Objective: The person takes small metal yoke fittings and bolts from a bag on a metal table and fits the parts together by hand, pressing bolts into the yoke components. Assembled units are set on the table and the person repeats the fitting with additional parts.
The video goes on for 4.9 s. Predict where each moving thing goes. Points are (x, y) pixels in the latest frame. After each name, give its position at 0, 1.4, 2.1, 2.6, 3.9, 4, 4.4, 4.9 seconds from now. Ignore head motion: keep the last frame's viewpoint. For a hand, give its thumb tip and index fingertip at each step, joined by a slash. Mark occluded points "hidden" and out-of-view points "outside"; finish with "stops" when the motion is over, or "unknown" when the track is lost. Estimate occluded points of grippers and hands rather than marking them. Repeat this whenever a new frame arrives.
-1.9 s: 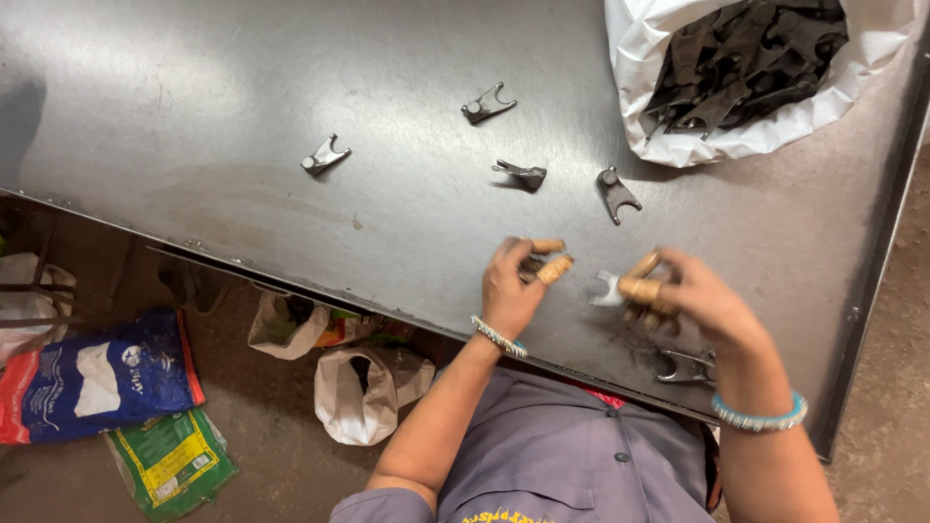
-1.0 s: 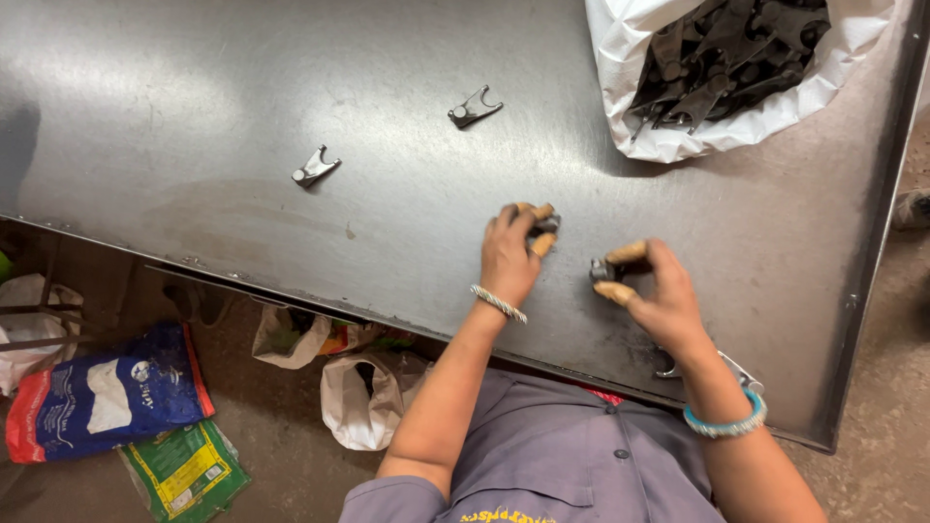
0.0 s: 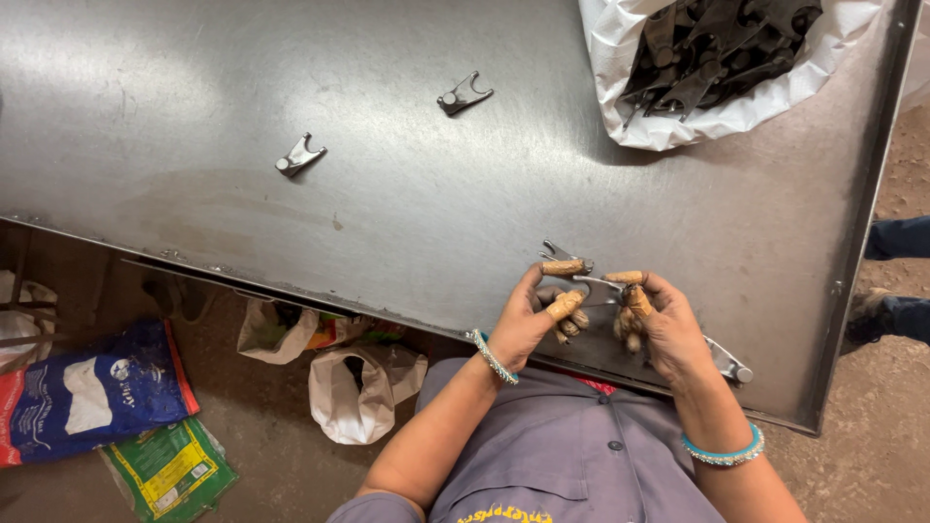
metal yoke fork: (564, 257) (584, 288) (568, 294) hidden hidden hidden hidden hidden
metal yoke fork: (464, 94) (464, 94) (464, 94) (464, 94) (588, 302) (589, 302) (587, 310) (587, 302)
metal yoke fork: (299, 155) (299, 155) (299, 155) (299, 155) (571, 256) stops
left hand: (578, 300)/(576, 270) (560, 282)/(566, 265) (558, 270)/(552, 274) (324, 180)/(267, 150) (544, 271)/(550, 247) (544, 273)/(546, 251) (552, 272)/(574, 267) (559, 288)/(565, 282)
right hand: (624, 288)/(611, 279) (613, 304)/(606, 279) (603, 285)/(596, 286) (577, 135)/(579, 112) (585, 322)/(624, 297) (586, 323)/(626, 297) (600, 320)/(612, 298) (617, 302)/(594, 287)

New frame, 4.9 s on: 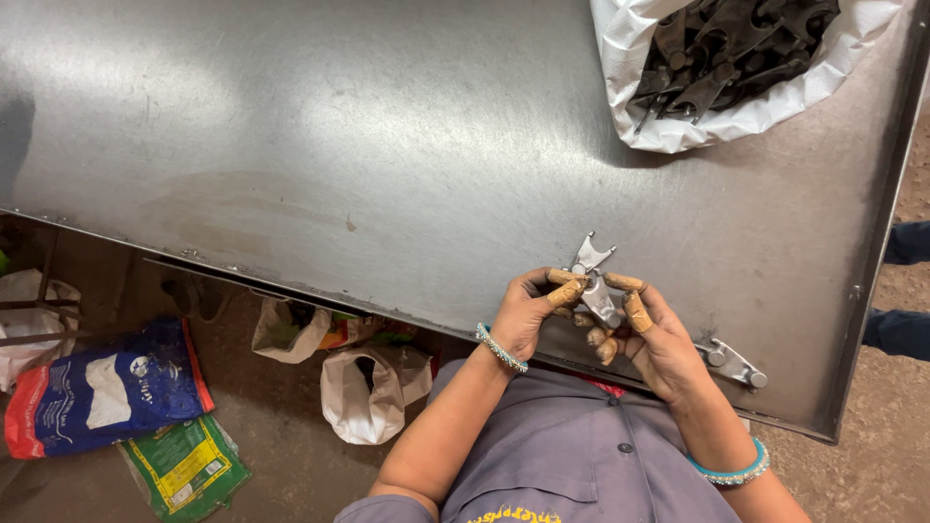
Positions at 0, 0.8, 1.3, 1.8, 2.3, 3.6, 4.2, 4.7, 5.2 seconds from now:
metal yoke fork: (589, 256) (589, 256) (589, 256) (579, 283) (606, 298) hidden hidden hidden hidden
metal yoke fork: hidden hidden (585, 88) (585, 88) (585, 88) (580, 103) (562, 239) (580, 246) (582, 246)
metal yoke fork: hidden hidden (615, 160) (615, 160) (615, 160) (645, 166) (627, 279) (625, 291) (598, 301)
left hand: (574, 288)/(580, 281) (574, 283)/(569, 284) (536, 262)/(535, 252) (540, 264)/(536, 247) (576, 286)/(580, 275) (584, 140)/(592, 101) (570, 265)/(568, 239) (565, 274)/(566, 248) (571, 283)/(577, 275)
right hand: (633, 302)/(609, 287) (631, 280)/(611, 298) (607, 240)/(630, 196) (585, 304)/(607, 295) (634, 300)/(612, 295) (603, 199)/(631, 172) (621, 305)/(643, 269) (621, 317)/(658, 292) (607, 326)/(641, 294)

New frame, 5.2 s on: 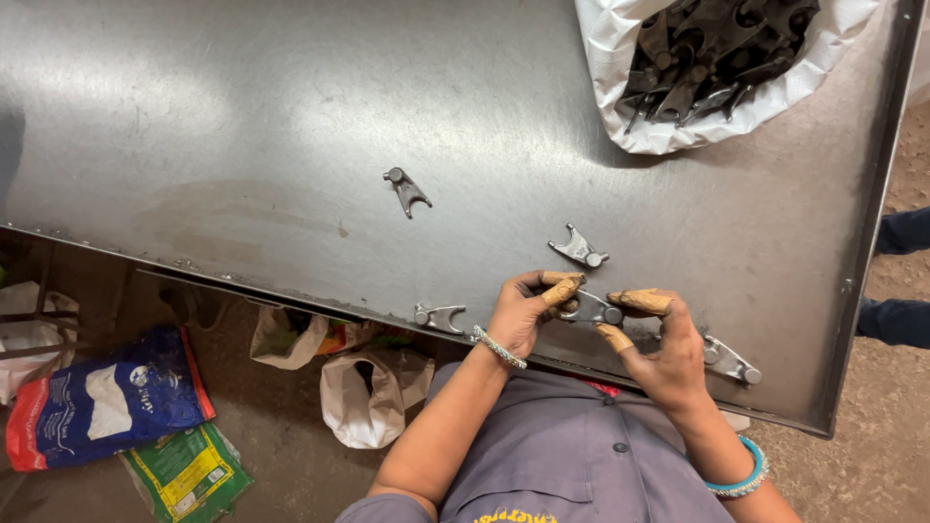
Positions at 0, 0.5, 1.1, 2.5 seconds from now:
metal yoke fork: (578, 248) (578, 248) (578, 248) (614, 300)
metal yoke fork: (437, 315) (437, 315) (437, 315) (582, 304)
left hand: (567, 287)/(574, 278) (561, 284)/(568, 281) (558, 298)/(547, 288) (565, 284)/(569, 275)
right hand: (605, 329)/(637, 297) (615, 319)/(626, 292) (618, 302)/(618, 294) (656, 290)/(633, 302)

